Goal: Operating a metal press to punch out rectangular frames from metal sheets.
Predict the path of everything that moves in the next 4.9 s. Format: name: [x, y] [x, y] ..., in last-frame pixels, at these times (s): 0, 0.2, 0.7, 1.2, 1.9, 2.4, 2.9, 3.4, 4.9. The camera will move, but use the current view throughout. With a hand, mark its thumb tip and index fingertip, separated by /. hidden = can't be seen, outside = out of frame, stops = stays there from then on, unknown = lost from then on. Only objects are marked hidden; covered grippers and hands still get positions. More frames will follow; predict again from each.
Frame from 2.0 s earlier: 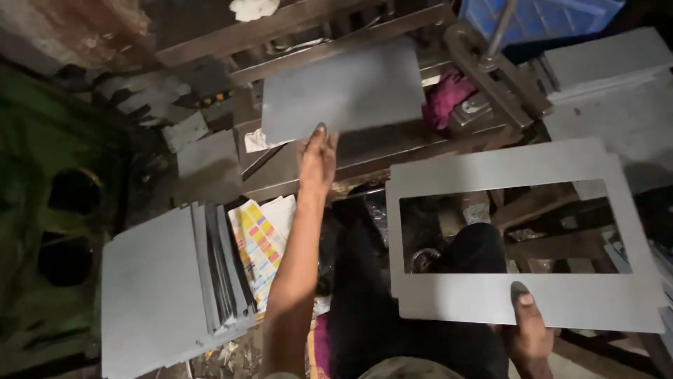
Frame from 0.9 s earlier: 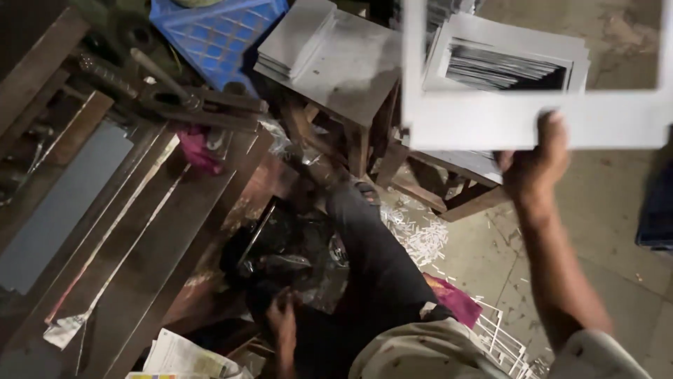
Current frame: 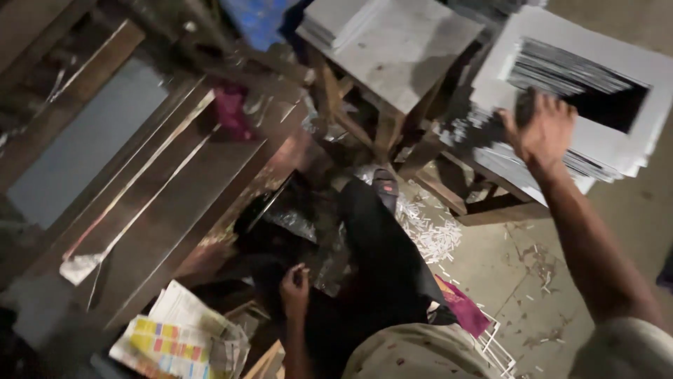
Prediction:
grey metal frame: [576, 89] [505, 73] stops
grey metal sheet: [86, 142] [86, 142] [86, 142] [86, 142] [110, 141] [98, 155] [94, 166] [290, 209] [614, 87]
grey metal sheet: outside outside outside outside outside [189, 367] [192, 364] [166, 271] [93, 136]
left hand: [304, 267]/[301, 264] [300, 272]/[296, 266] outside outside outside outside outside [165, 322]/[167, 313] [302, 263]/[303, 257]
right hand: [500, 113]/[535, 94] [507, 123]/[530, 108] [311, 258]/[302, 242] [270, 262]/[267, 257] [136, 124]/[145, 159] [121, 135]/[133, 168] [157, 176]/[167, 199] [347, 259]/[340, 235] [605, 175]/[563, 176]

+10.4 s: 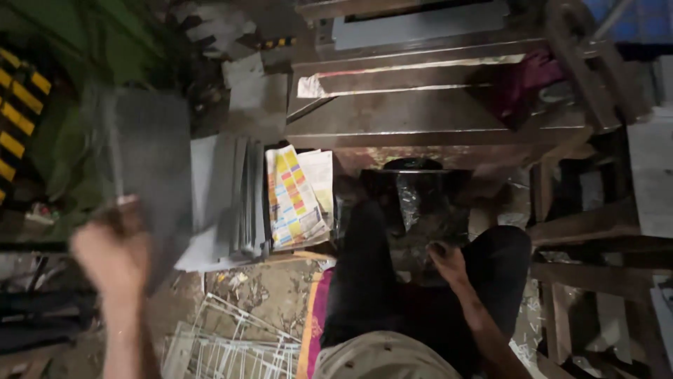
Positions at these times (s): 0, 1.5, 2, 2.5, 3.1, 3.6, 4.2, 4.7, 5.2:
grey metal sheet: [419, 25] [470, 191] [491, 236] [513, 283] outside outside hidden hidden hidden
grey metal sheet: [142, 184] [337, 191] [394, 50] [399, 28] [414, 31] stops
grey metal sheet: hidden [184, 205] [184, 205] [184, 205] [184, 205] [184, 205] [189, 213] [194, 217] [181, 205]
left hand: [152, 217]/[148, 228] [316, 223]/[317, 213] [373, 81]/[379, 75] [389, 35]/[391, 52] [414, 222]/[409, 227] [388, 237]/[393, 229] [257, 214]/[212, 192] [239, 214]/[208, 200] [190, 175]/[157, 164]
right hand: [431, 247]/[432, 245] [452, 263]/[467, 244] unknown

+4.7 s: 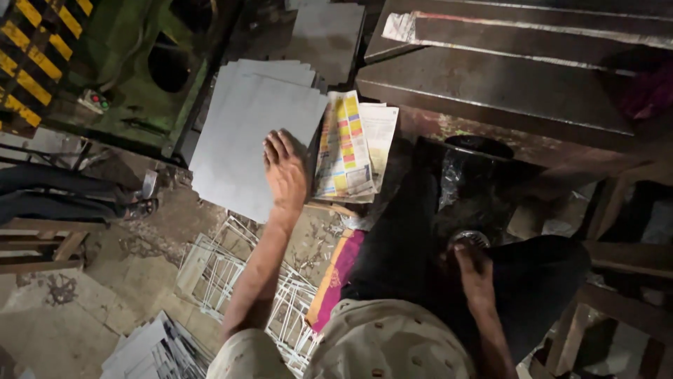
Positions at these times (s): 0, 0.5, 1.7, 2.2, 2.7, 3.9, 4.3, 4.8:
grey metal sheet: [256, 145] [249, 131] [249, 131] [252, 133] [256, 132] [189, 108] [411, 184] [421, 182]
left hand: [298, 153]/[271, 131] [263, 100]/[231, 80] [249, 170]/[239, 153] [269, 208]/[268, 197] [271, 214]/[264, 200] [191, 143]/[190, 145] [362, 210]/[367, 196] [385, 223]/[386, 218]
right hand: [459, 251]/[451, 252] [460, 251]/[451, 249] [468, 228]/[470, 220] [470, 236]/[463, 238] [469, 233]/[466, 229] [492, 215]/[483, 210] [609, 79]/[565, 98] [565, 19]/[521, 53]

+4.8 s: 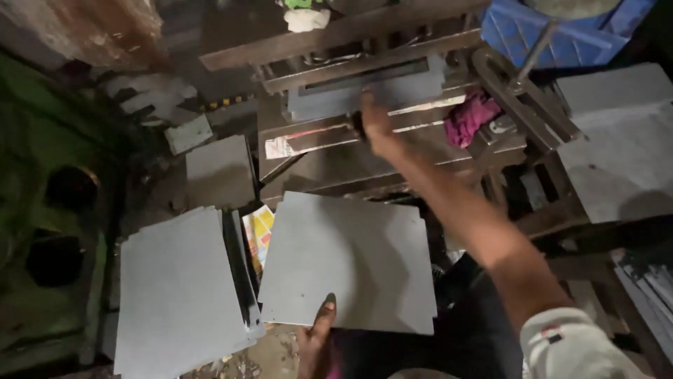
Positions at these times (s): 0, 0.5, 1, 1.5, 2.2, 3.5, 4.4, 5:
grey metal sheet: [366, 82] [502, 214] [517, 270] [505, 281] outside hidden hidden hidden
grey metal sheet: [347, 263] [360, 179] [365, 95] [382, 91] [382, 91] [382, 91] [518, 224] [545, 281]
grey metal sheet: [179, 295] [179, 295] [179, 295] [179, 295] hidden [242, 280] [364, 180] [386, 93]
left hand: [339, 314]/[337, 309] [346, 243]/[339, 222] [342, 117]/[339, 128] [369, 124]/[374, 126] [401, 267]/[400, 261] outside/[212, 337] [336, 220]/[327, 221] [370, 101]/[372, 110]
right hand: [382, 105]/[369, 133] [522, 284]/[504, 268] [538, 335]/[533, 329] [519, 331]/[508, 322] outside [419, 105]/[392, 130] [551, 285]/[540, 267] [568, 340]/[573, 339]

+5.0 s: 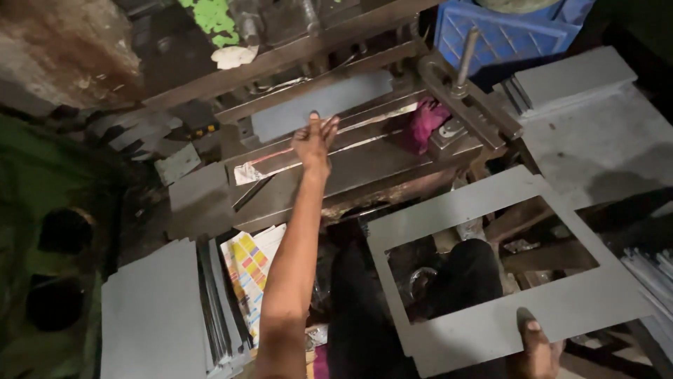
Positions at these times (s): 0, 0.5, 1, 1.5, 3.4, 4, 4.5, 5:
grey metal sheet: [494, 263] [563, 276] outside hidden hidden hidden hidden hidden
grey metal sheet: [321, 105] [326, 102] [326, 102] [326, 102] [326, 102] [355, 134] [495, 229] [471, 276]
grey metal sheet: [153, 316] [156, 320] [158, 324] [161, 328] [239, 290] [307, 273] [320, 126] [325, 101]
left hand: [314, 114]/[319, 122] [380, 202]/[387, 201] [337, 260]/[340, 251] [241, 301]/[181, 292] [222, 356]/[201, 364] [300, 304]/[300, 295] [306, 163]/[306, 156] [318, 107]/[328, 115]
right hand: [525, 317]/[531, 316] [606, 356]/[593, 345] outside [433, 267]/[425, 272] [361, 113]/[350, 138] [381, 179]/[381, 174] [520, 307]/[537, 303] [506, 327]/[507, 320]

